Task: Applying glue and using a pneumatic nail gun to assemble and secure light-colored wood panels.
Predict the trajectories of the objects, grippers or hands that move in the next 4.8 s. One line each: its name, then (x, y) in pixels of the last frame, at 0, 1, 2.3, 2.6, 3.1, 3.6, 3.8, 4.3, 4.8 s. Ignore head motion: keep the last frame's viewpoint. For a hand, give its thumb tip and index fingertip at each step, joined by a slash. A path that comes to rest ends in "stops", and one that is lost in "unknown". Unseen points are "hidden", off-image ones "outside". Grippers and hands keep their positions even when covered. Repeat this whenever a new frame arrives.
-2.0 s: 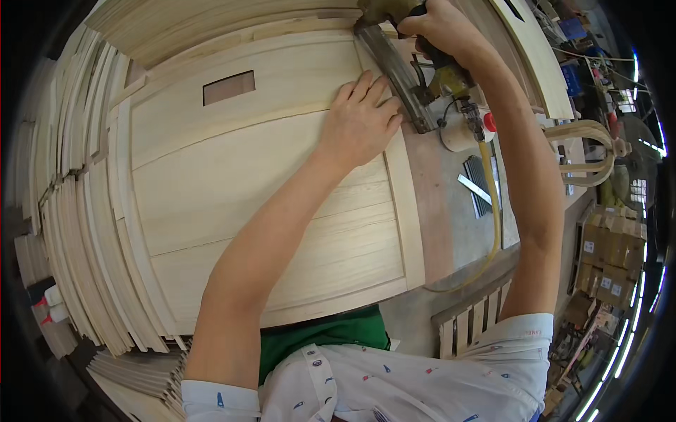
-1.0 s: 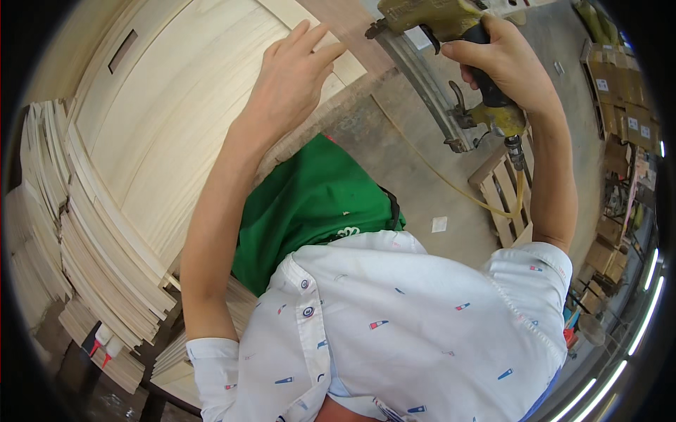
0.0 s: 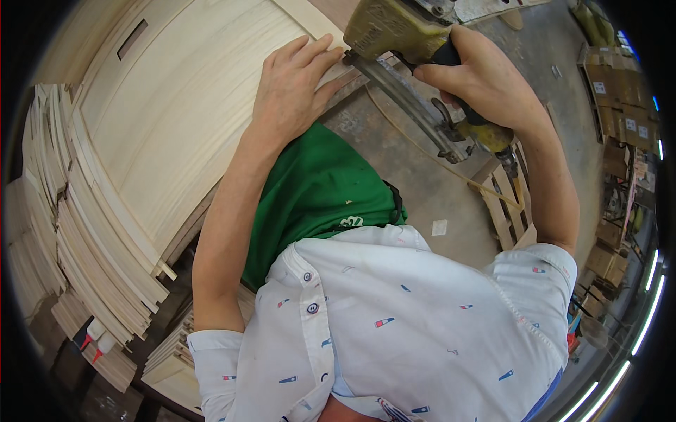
olive-green pneumatic nail gun: (433, 74) outside outside outside outside outside outside outside (395, 13)
left hand: (336, 82)/(335, 51) (347, 96)/(339, 59) (345, 91)/(338, 57) (345, 91)/(338, 58) (344, 90)/(339, 56) (342, 89)/(338, 55) (346, 89)/(340, 55) (340, 91)/(327, 61) (337, 92)/(321, 71)
right hand: (422, 71)/(433, 61) outside outside outside outside outside outside outside (389, 18)/(407, 20)

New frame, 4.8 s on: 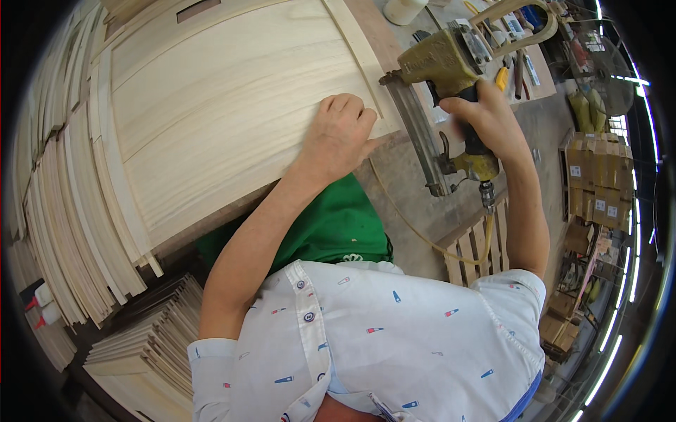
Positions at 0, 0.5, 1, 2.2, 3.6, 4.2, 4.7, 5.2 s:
olive-green pneumatic nail gun: (449, 100) (457, 98) (460, 85) (449, 67) stops
framed wood panel with slot: (235, 95) (235, 95) (235, 95) (224, 108) (184, 406) (125, 391) stops
left hand: (373, 144)/(370, 122) (363, 149)/(361, 128) (237, 206)/(227, 183) (130, 206)/(113, 201) outside (156, 370)/(142, 365) (227, 143)/(226, 130) (228, 144)/(227, 132)
right hand: (445, 103)/(453, 107) (451, 96)/(458, 96) (464, 67)/(461, 71) (404, 82)/(394, 82) (139, 362)/(131, 347) (145, 241)/(140, 227) outside outside

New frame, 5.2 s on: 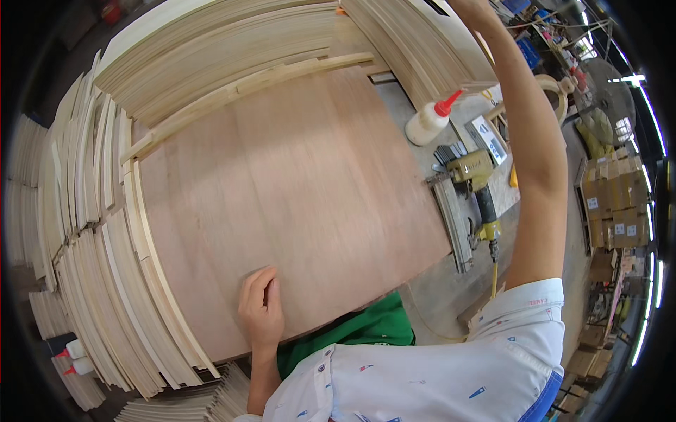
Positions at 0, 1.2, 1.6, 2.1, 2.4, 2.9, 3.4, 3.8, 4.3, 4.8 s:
narrow wood board with slot: (449, 19) (212, 148) (224, 140) stops
plain light wood board: hidden hidden (202, 3) outside (208, 4) (188, 96) (262, 213) (257, 205) (266, 246) (281, 287)
plain light wood board: hidden hidden hidden hidden hidden (182, 104) (259, 225) (256, 215) (240, 210) (240, 210)
left hand: (273, 282)/(272, 273) (190, 191)/(181, 176) (183, 198)/(174, 181) (108, 58)/(100, 62) (117, 59)/(108, 58) (89, 201)/(74, 187) (187, 285)/(169, 268) (177, 268)/(162, 253) (195, 315)/(175, 302) (227, 340)/(206, 328)
right hand: outside (270, 151)/(245, 136) (261, 147)/(249, 128) outside outside (379, 48)/(379, 40) (402, 173)/(398, 161) (377, 157)/(377, 149) (402, 202)/(407, 184) (410, 237)/(415, 218)

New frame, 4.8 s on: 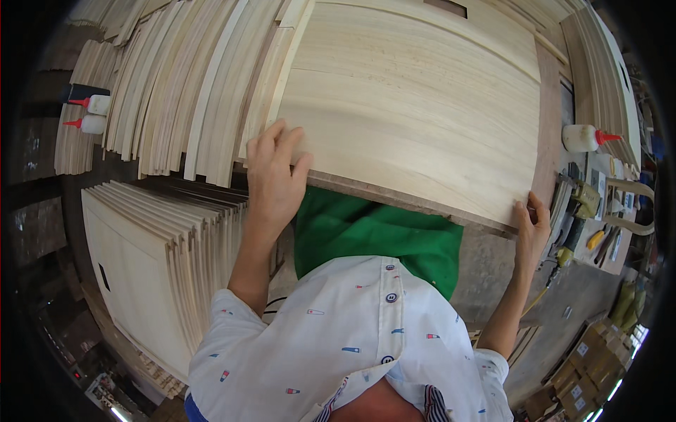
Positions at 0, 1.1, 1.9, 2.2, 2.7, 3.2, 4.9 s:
plain light wood board: (414, 148) (395, 138) stops
white glue bottle with red nozzle: (580, 138) (580, 138) (581, 139) (582, 135) (472, 128) (395, 88) (325, 92)
left hand: (306, 159)/(296, 131) (372, 188)/(374, 150) (372, 190)/(374, 155) (384, 213)/(391, 194) (454, 168)/(438, 115) (403, 106)/(379, 72) (380, 198)/(381, 172)
right hand: (521, 205)/(530, 196) (551, 140)/(560, 137) (576, 135)/(588, 135) (574, 128)/(585, 131) (475, 152)/(484, 97) (442, 98)/(412, 74) (338, 111)/(343, 64)

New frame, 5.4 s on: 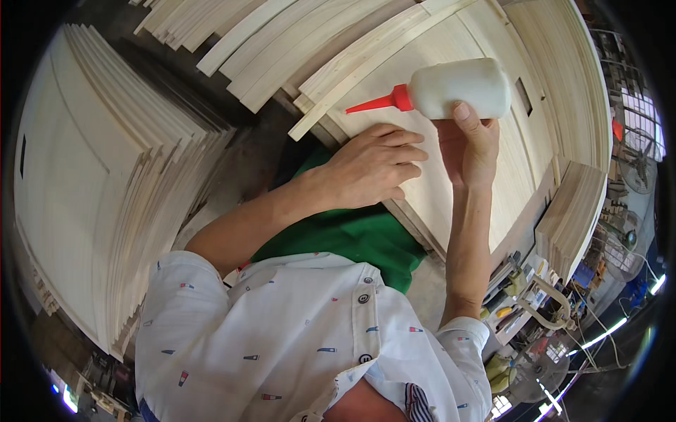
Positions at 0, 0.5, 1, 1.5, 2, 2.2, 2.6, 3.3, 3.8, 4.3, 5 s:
white glue bottle with red nozzle: (452, 90) (437, 96) (454, 86) (493, 65) (515, 46) (522, 42) (525, 33) (529, 27) (533, 41) (564, 110) (571, 177)
left hand: (399, 193)/(411, 174) (398, 201)/(414, 182) (397, 201)/(412, 180) (395, 202)/(411, 182) (391, 206)/(410, 183) (392, 205)/(411, 183) (391, 206)/(408, 184) (390, 208)/(404, 186) (384, 209)/(400, 186) (373, 205)/(390, 180) (362, 199)/(376, 171)
right hand: (459, 101)/(458, 75) (439, 108)/(445, 81) (457, 94)/(460, 75) (496, 65)/(495, 54) (517, 44)/(517, 35) (524, 40)/(525, 31) (527, 31)/(534, 27) (534, 21)/(539, 21) (544, 36)/(551, 37) (567, 106)/(572, 107) (577, 174)/(583, 178)

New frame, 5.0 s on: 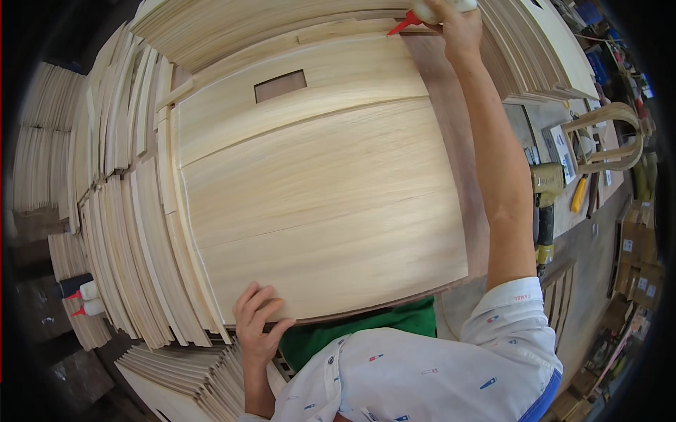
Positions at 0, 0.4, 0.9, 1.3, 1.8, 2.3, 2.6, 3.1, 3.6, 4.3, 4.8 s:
white glue bottle with red nozzle: (435, 8) (449, 17) (470, 46) (490, 76) (508, 118) (524, 159) (530, 198) (549, 251) (314, 290) (262, 292) (420, 285)
left hand: (295, 323)/(278, 305) (292, 322)/(276, 304) (289, 315)/(276, 298) (288, 312)/(275, 294) (284, 308)/(274, 289) (283, 306)/(274, 287) (283, 307)/(274, 289) (280, 304)/(272, 286) (204, 251)/(196, 214) (205, 247)/(198, 210) (196, 246)/(192, 206)
right hand: outside (447, 3)/outside (472, 33)/(478, 25) (488, 69)/(492, 56) (509, 111)/(515, 94) (525, 156)/(528, 139) (529, 198)/(532, 179) (550, 254)/(555, 231) (317, 309)/(319, 263) (253, 310)/(258, 270) (405, 303)/(423, 261)

